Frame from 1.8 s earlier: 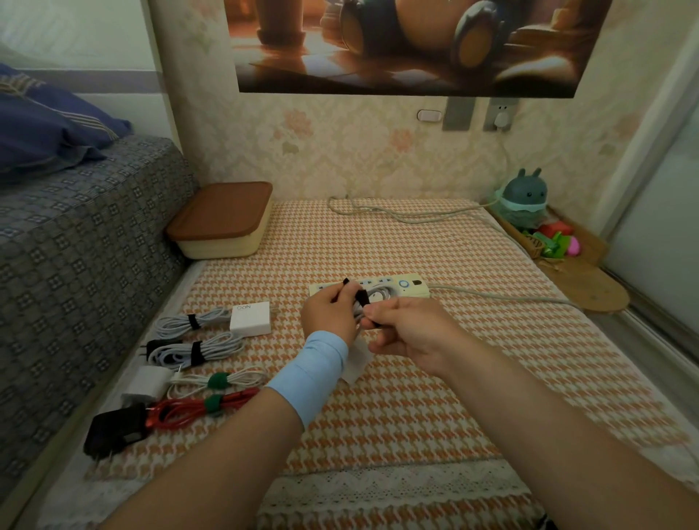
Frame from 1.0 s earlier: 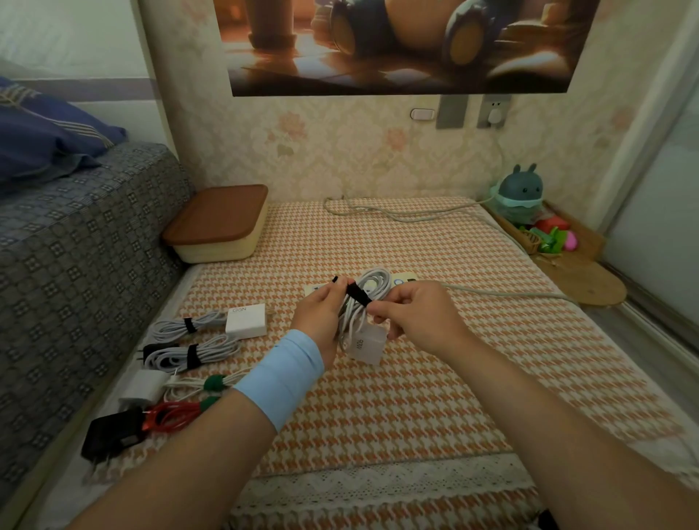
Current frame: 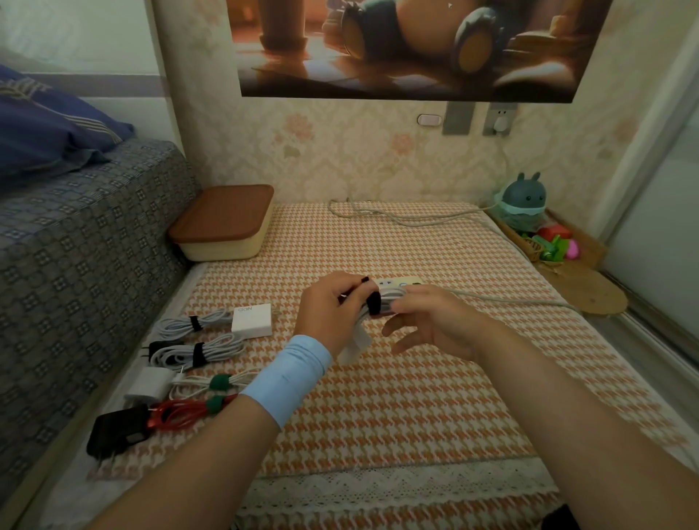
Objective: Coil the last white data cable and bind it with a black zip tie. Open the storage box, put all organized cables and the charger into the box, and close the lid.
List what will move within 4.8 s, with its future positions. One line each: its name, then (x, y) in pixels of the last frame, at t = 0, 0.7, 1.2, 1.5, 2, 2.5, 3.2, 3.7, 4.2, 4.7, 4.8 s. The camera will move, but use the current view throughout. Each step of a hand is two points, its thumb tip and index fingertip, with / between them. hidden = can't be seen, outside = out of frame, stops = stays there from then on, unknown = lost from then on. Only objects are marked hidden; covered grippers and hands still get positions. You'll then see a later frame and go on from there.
white cable with black tie and oblong white charger: (371, 309) (377, 327) (373, 315) (371, 315) (361, 306) (334, 352) (343, 361) stops
cream storage box: (226, 240) (226, 240) (226, 240) (226, 240) (226, 240) (226, 240) (226, 240) (227, 240) (326, 254) (349, 264) (348, 266)
brown box lid: (224, 212) (224, 212) (224, 212) (224, 212) (224, 212) (224, 212) (224, 212) (223, 213) (326, 232) (348, 243) (349, 243)
left hand: (368, 284)/(370, 294) (379, 316)/(375, 308) (373, 302)/(372, 302) (366, 295)/(368, 305) (341, 292)/(324, 279) (321, 346)/(321, 341) (248, 254)/(231, 230) (239, 256)/(226, 228) (294, 260)/(297, 255) (286, 246)/(279, 232) (285, 243)/(276, 230)
right hand: (386, 309)/(369, 305) (378, 341)/(370, 312) (376, 324)/(385, 281) (378, 320)/(384, 265) (345, 318)/(345, 306) (332, 367)/(326, 328) (261, 265)/(258, 241) (247, 239)/(239, 230) (295, 267)/(310, 265) (298, 275)/(320, 253) (295, 272)/(314, 250)

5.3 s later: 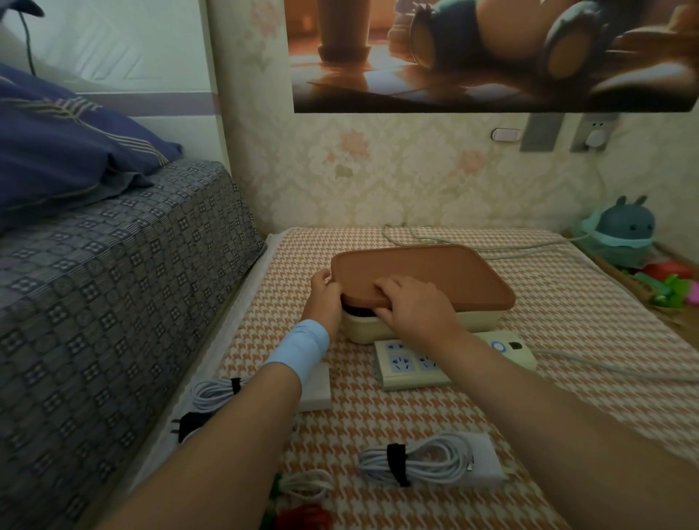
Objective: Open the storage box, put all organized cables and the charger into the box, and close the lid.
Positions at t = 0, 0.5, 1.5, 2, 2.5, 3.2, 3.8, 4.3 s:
white cable with black tie and oblong white charger: (431, 460) (431, 460) (431, 460) (431, 460) (419, 424) (408, 285) (402, 310) (399, 310)
cream storage box: (421, 311) (422, 311) (424, 294) stops
brown box lid: (421, 278) (425, 278) (643, 396) (694, 474) (642, 447) stops
left hand: (340, 283)/(328, 266) (349, 301)/(349, 265) (491, 347)/(486, 302) (500, 464)/(476, 383) (422, 450)/(413, 424) (393, 295)/(396, 279) (397, 304)/(389, 309) (322, 350)/(332, 324)
right hand: (372, 304)/(379, 282) (399, 298)/(373, 275) (530, 357)/(492, 298) (549, 455)/(517, 385) (454, 458)/(458, 437) (431, 299)/(417, 274) (418, 302)/(415, 316) (349, 339)/(330, 338)

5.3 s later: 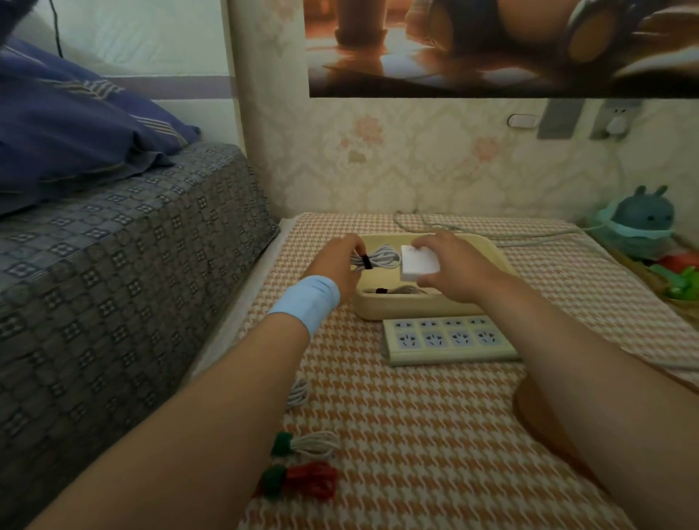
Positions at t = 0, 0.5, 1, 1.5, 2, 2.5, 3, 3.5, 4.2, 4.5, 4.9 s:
white cable with black tie and square white charger: (395, 260) (419, 276) stops
white cable with green tie and white charger: (300, 444) (300, 444) (300, 444) (300, 444) (278, 454) (330, 366) (370, 334) (397, 287) (416, 252) (412, 259) (412, 261)
left hand: (356, 267)/(361, 255) (383, 267)/(386, 272) (404, 275)/(381, 288) (345, 311)/(349, 298) (266, 463)/(266, 442) (334, 365)/(330, 373) (330, 304)/(329, 318) (369, 288)/(371, 271) (395, 257)/(393, 259) (386, 257)/(389, 258) (399, 257)/(394, 248)
right hand: (414, 282)/(413, 242) (437, 289)/(429, 263) (436, 282)/(426, 280) (369, 304)/(351, 302) (288, 449)/(290, 433) (356, 316)/(367, 276) (366, 354)/(364, 337) (408, 312)/(393, 272) (428, 253)/(438, 237) (429, 254)/(438, 245) (432, 261)/(425, 255)

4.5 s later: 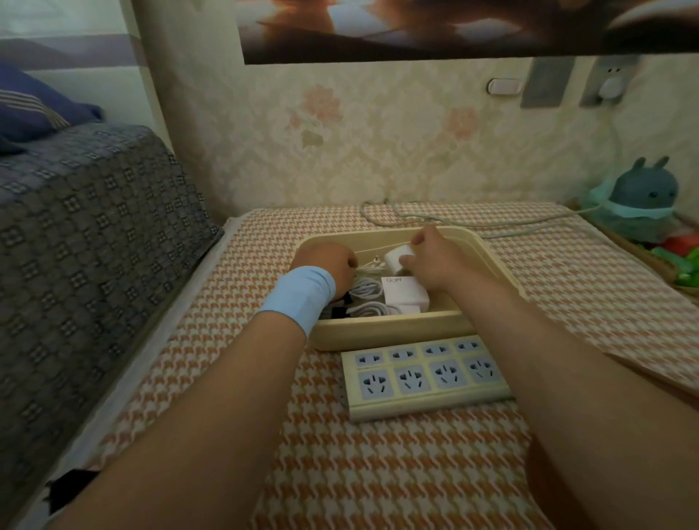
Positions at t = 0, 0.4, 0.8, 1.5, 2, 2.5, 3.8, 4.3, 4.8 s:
white cable with green tie and white charger: (380, 262) (380, 266) (382, 269) (386, 275) stops
gray cable with black tie and black charger: (72, 488) (72, 488) (72, 488) outside (295, 335) (465, 249) (450, 294) stops
red cable with green tie and black charger: outside outside outside outside outside outside outside outside (309, 429)
left hand: (347, 262)/(352, 263) (361, 263)/(356, 250) (276, 325)/(282, 303) (158, 492)/(173, 457) (293, 284)/(307, 313) (399, 277)/(396, 274) (308, 464)/(301, 458) outside (305, 433)/(299, 421)
right hand: (401, 255)/(412, 243) (405, 265)/(397, 257) (308, 297)/(293, 298) (204, 450)/(209, 380) (308, 290)/(300, 308) (471, 235)/(472, 221) (344, 419)/(297, 453) outside outside/(255, 470)

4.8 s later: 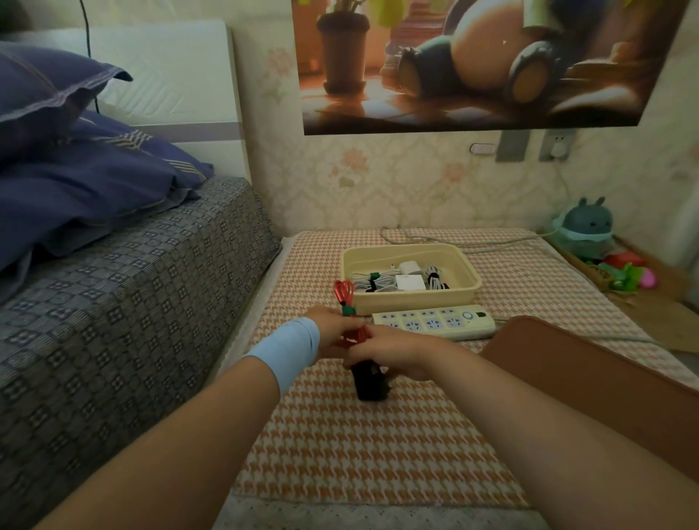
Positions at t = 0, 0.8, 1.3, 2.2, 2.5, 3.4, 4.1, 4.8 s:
brown box lid: (595, 385) (595, 385) (595, 385) (595, 385) (595, 385) (595, 385) (620, 387) (524, 255)
red cable with green tie and black charger: (358, 341) (414, 278) (412, 245) (414, 255) (416, 255) stops
left hand: (362, 326)/(357, 328) (386, 274)/(391, 264) (389, 250)/(389, 248) (406, 269)/(405, 257) (406, 270)/(413, 257) (449, 272)/(448, 265) (518, 368)/(533, 355) (461, 274)/(468, 264)
right hand: (345, 359)/(339, 345) (392, 286)/(390, 278) (416, 251)/(420, 243) (430, 261)/(423, 247) (438, 260)/(436, 255) (461, 283)/(449, 274) (534, 382)/(537, 357) (505, 274)/(469, 249)

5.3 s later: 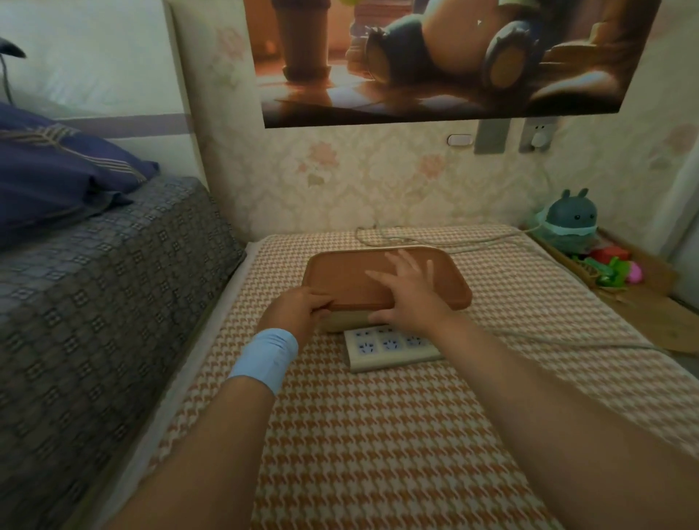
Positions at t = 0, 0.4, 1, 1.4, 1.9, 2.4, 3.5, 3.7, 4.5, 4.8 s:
cream storage box: (382, 303) (382, 303) (382, 303) (382, 303) (382, 303) (382, 303) (382, 303) (382, 303) (387, 294) (392, 292)
left hand: (328, 305)/(332, 290) (334, 304)/(333, 292) (331, 288)/(332, 281) (341, 295)/(341, 288) (347, 305)/(343, 298) (357, 286)/(341, 291) (371, 289)/(336, 254) (371, 286)/(322, 262) (356, 289)/(317, 260) (360, 291)/(323, 264)
right hand: (368, 315)/(364, 271) (386, 306)/(401, 271) (442, 286)/(415, 271) (430, 292)/(412, 278) (430, 284)/(422, 276) (419, 286)/(411, 277) (407, 289)/(417, 245) (407, 286)/(435, 252) (423, 279)/(452, 261) (428, 274)/(457, 259)

